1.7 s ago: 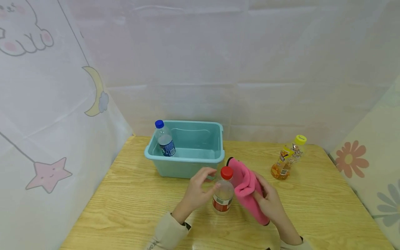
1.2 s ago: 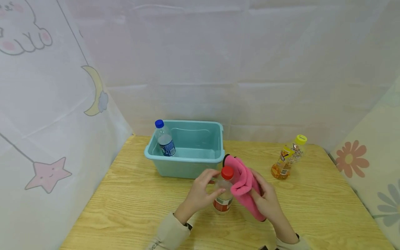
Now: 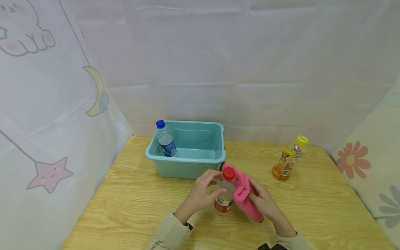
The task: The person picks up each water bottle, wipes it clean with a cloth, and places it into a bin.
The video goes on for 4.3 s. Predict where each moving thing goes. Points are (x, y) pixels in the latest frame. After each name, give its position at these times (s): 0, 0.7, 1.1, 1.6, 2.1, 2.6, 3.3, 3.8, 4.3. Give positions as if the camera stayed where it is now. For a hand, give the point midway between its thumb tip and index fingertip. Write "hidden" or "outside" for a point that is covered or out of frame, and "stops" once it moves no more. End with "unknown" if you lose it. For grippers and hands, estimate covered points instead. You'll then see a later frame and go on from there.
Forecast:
clear water bottle with red cap: (226, 192) (226, 193) (226, 193) (226, 192) (226, 192) (226, 192) (224, 192) (216, 191) (212, 189)
pink cloth with black trim: (244, 192) (243, 201) (246, 202) (257, 201) (268, 200) (262, 210) (265, 218) stops
left hand: (229, 183) (229, 183) (229, 183) (229, 183) (229, 183) (229, 183) (229, 183) (221, 182) (216, 181)
right hand: (247, 183) (244, 189) (248, 190) (263, 193) (277, 197) (269, 205) (260, 209) (247, 177) (232, 159)

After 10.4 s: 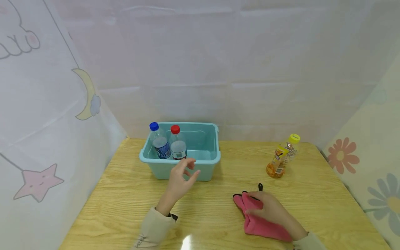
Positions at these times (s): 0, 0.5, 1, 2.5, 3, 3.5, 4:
pink cloth with black trim: (260, 218) (260, 218) (260, 218) (274, 215) (272, 215) (271, 218) (279, 219)
tea bottle with yellow cap: (282, 157) (282, 157) (282, 157) (282, 157) (282, 159) (275, 162) (270, 164)
left hand: (202, 167) (225, 171) (250, 167) (292, 147) (294, 151) (286, 153) (280, 156)
right hand: (250, 204) (252, 214) (260, 220) (263, 223) (264, 225) (268, 223) (287, 220)

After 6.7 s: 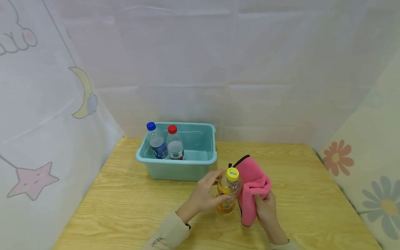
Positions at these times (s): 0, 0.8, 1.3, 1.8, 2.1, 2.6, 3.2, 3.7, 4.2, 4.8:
pink cloth with black trim: hidden (243, 191) (242, 194) (241, 198) (240, 205) (241, 217) (243, 217) (248, 202) (246, 190) (242, 192)
tea bottle with yellow cap: (228, 192) (221, 194) (221, 195) (222, 194) (222, 194) stops
left hand: (233, 185) (224, 187) (226, 187) (226, 187) (225, 187) (226, 187) (227, 186) (226, 185) stops

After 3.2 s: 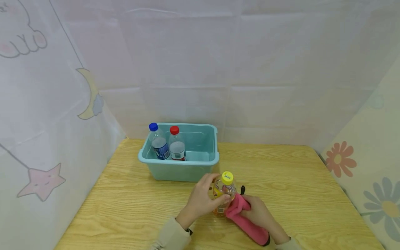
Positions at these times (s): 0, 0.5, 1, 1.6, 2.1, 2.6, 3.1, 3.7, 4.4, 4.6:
pink cloth with black trim: (245, 218) (250, 203) (248, 191) (244, 192) (242, 195) (240, 202) (243, 202) (248, 193) (247, 188) (243, 188)
right hand: (240, 207) (254, 197) (256, 189) (250, 190) (247, 193) (243, 198) (246, 198) (256, 191) (255, 188) (251, 187)

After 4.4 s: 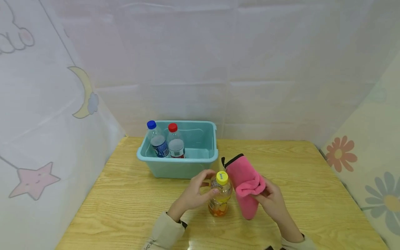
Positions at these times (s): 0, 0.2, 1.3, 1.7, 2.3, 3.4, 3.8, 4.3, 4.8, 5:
pink cloth with black trim: (246, 185) (242, 185) (239, 196) (238, 202) (239, 206) (246, 188) (242, 187) (240, 187) (239, 191) (238, 193)
right hand: (254, 184) (250, 184) (243, 191) (239, 197) (240, 199) (255, 186) (250, 186) (247, 186) (244, 187) (244, 189)

